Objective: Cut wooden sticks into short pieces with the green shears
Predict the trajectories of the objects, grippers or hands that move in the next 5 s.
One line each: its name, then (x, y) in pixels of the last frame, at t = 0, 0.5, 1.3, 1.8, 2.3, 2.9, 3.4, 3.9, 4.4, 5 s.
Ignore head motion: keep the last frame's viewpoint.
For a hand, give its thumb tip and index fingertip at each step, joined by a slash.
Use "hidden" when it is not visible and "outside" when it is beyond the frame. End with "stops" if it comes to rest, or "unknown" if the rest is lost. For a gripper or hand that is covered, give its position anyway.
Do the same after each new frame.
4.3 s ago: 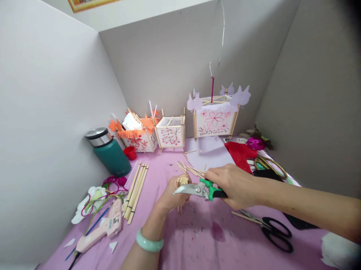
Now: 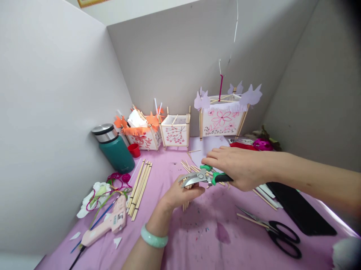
green-handled shears: (207, 177) (206, 179) (206, 179) (204, 182) (206, 182) (210, 168) (217, 173) (219, 179) (210, 183) (209, 180)
left hand: (202, 190)/(193, 189) (200, 191)/(192, 191) (201, 191)/(195, 192) (200, 191)/(197, 193) (201, 192)/(196, 193) (205, 188)/(192, 187) (200, 184)/(190, 184) (200, 181)/(189, 188) (202, 182)/(199, 184) (202, 185)/(199, 189)
right hand: (226, 178)/(209, 172) (224, 182)/(214, 177) (226, 184)/(210, 176) (223, 185)/(207, 176) (223, 185)/(211, 177) (225, 177)/(210, 164) (233, 186)/(216, 170) (235, 192)/(219, 177) (231, 194)/(212, 176) (235, 190)/(209, 173)

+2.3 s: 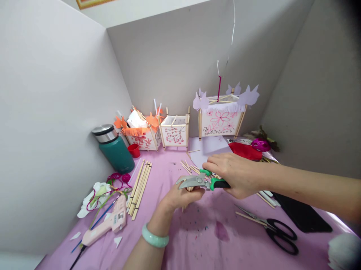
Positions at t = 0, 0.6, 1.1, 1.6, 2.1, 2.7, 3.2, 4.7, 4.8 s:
green-handled shears: (205, 181) (208, 167) (215, 173) (217, 178) (209, 182) (208, 179) (206, 180) (210, 176) (210, 178)
left hand: (200, 191)/(196, 192) (204, 187)/(191, 186) (199, 184)/(190, 183) (199, 181)/(189, 187) (201, 181)/(199, 183) (201, 184)/(198, 188) (199, 185)/(197, 188) (198, 185)/(192, 187) (199, 185)/(194, 186)
right hand: (222, 184)/(209, 176) (224, 176)/(209, 163) (231, 185)/(215, 170) (234, 191)/(218, 176) (229, 193)/(211, 175) (233, 188)/(208, 172) (231, 186)/(215, 180) (226, 185)/(213, 173) (227, 187)/(212, 173)

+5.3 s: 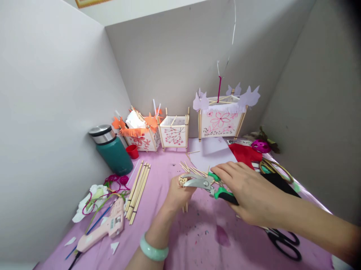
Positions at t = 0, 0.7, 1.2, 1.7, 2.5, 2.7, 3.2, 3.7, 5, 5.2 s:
green-handled shears: (211, 185) (210, 195) (213, 192) (214, 189) (218, 183) (217, 185) (212, 185) stops
left hand: (198, 186)/(196, 188) (195, 183)/(188, 189) (199, 185)/(193, 189) (199, 186)/(193, 189) (196, 184)/(193, 184) (194, 183)/(194, 183) (196, 183)/(197, 189) (197, 184)/(200, 190) stops
right hand: (227, 197)/(212, 179) (225, 216)/(215, 195) (231, 207)/(215, 185) (244, 202)/(224, 192) (234, 201)/(219, 179) (232, 202)/(216, 179) (226, 197)/(213, 176) (227, 198)/(214, 179) (235, 200)/(216, 185) (236, 201)/(217, 186)

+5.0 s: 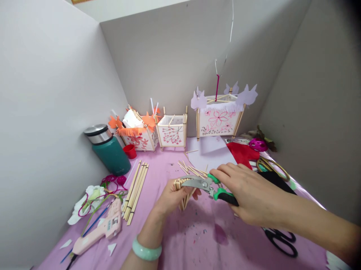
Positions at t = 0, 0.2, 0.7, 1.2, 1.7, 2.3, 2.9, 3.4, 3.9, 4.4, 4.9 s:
green-handled shears: (209, 187) (209, 187) (211, 187) (210, 183) (212, 184) (214, 174) (209, 172) (226, 175) stops
bundle of short wooden sticks: (182, 190) (182, 190) (182, 190) (182, 190) (183, 190) (181, 188) (180, 187) (169, 181) (157, 186) (154, 191) (154, 191)
left hand: (195, 185)/(200, 191) (195, 185)/(200, 192) (196, 184)/(199, 194) (195, 184)/(200, 193) (196, 184)/(199, 194) (196, 184)/(192, 185) (196, 180)/(189, 185) (184, 172)/(175, 178) (162, 184)/(157, 177) unknown
right hand: (233, 200)/(214, 184) (234, 200)/(215, 185) (229, 197)/(220, 191) (233, 194)/(217, 183) (235, 193)/(227, 190) (224, 187)/(217, 175) (205, 175)/(211, 164) (221, 186)/(215, 180) (225, 186)/(219, 181) (195, 192)/(191, 169) (199, 189)/(193, 171)

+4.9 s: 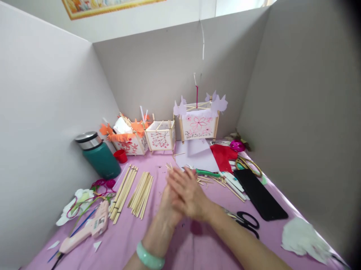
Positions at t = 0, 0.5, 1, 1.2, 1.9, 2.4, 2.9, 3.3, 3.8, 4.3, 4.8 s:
crumpled white tissue: (303, 238) (288, 237) (268, 213) (180, 213) (266, 200) (254, 173) (180, 188) (183, 191) (183, 192) (187, 195) (235, 196)
black smartphone: (259, 194) (259, 194) (259, 194) (259, 194) (259, 194) (259, 194) (259, 194) (253, 188) (252, 187) (251, 182) (253, 189)
left hand: (173, 170)/(187, 167) (191, 191)/(195, 193) (195, 194)/(197, 195) (181, 181)/(193, 188) (190, 182)/(193, 182) (188, 187)/(191, 189) (186, 186)/(186, 187) (186, 188)/(186, 191) (187, 188)/(186, 192) (192, 190)/(190, 191) (203, 204)/(206, 203)
right hand: (177, 187)/(173, 171) (280, 216)/(286, 215) (262, 213)/(258, 214) (184, 206)/(180, 208) (268, 198)/(261, 195) (243, 169)/(245, 169) (217, 187)/(211, 173) (253, 199)/(260, 183) (251, 195)/(259, 182) (243, 192)/(245, 181) (242, 188)/(236, 183)

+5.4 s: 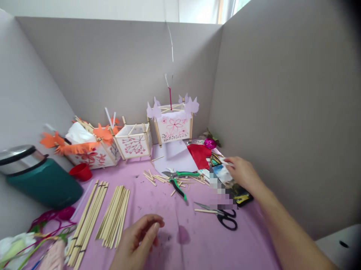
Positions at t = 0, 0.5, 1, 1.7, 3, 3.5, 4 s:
crumpled white tissue: (227, 163) (162, 243) (121, 242) hidden (150, 202) (165, 259) (219, 257)
left hand: (160, 222)/(164, 222) outside outside outside outside outside/(162, 247) (210, 252)/(209, 252)
right hand: (227, 162)/(222, 160) (171, 251)/(165, 260) (132, 252)/(126, 254) unknown

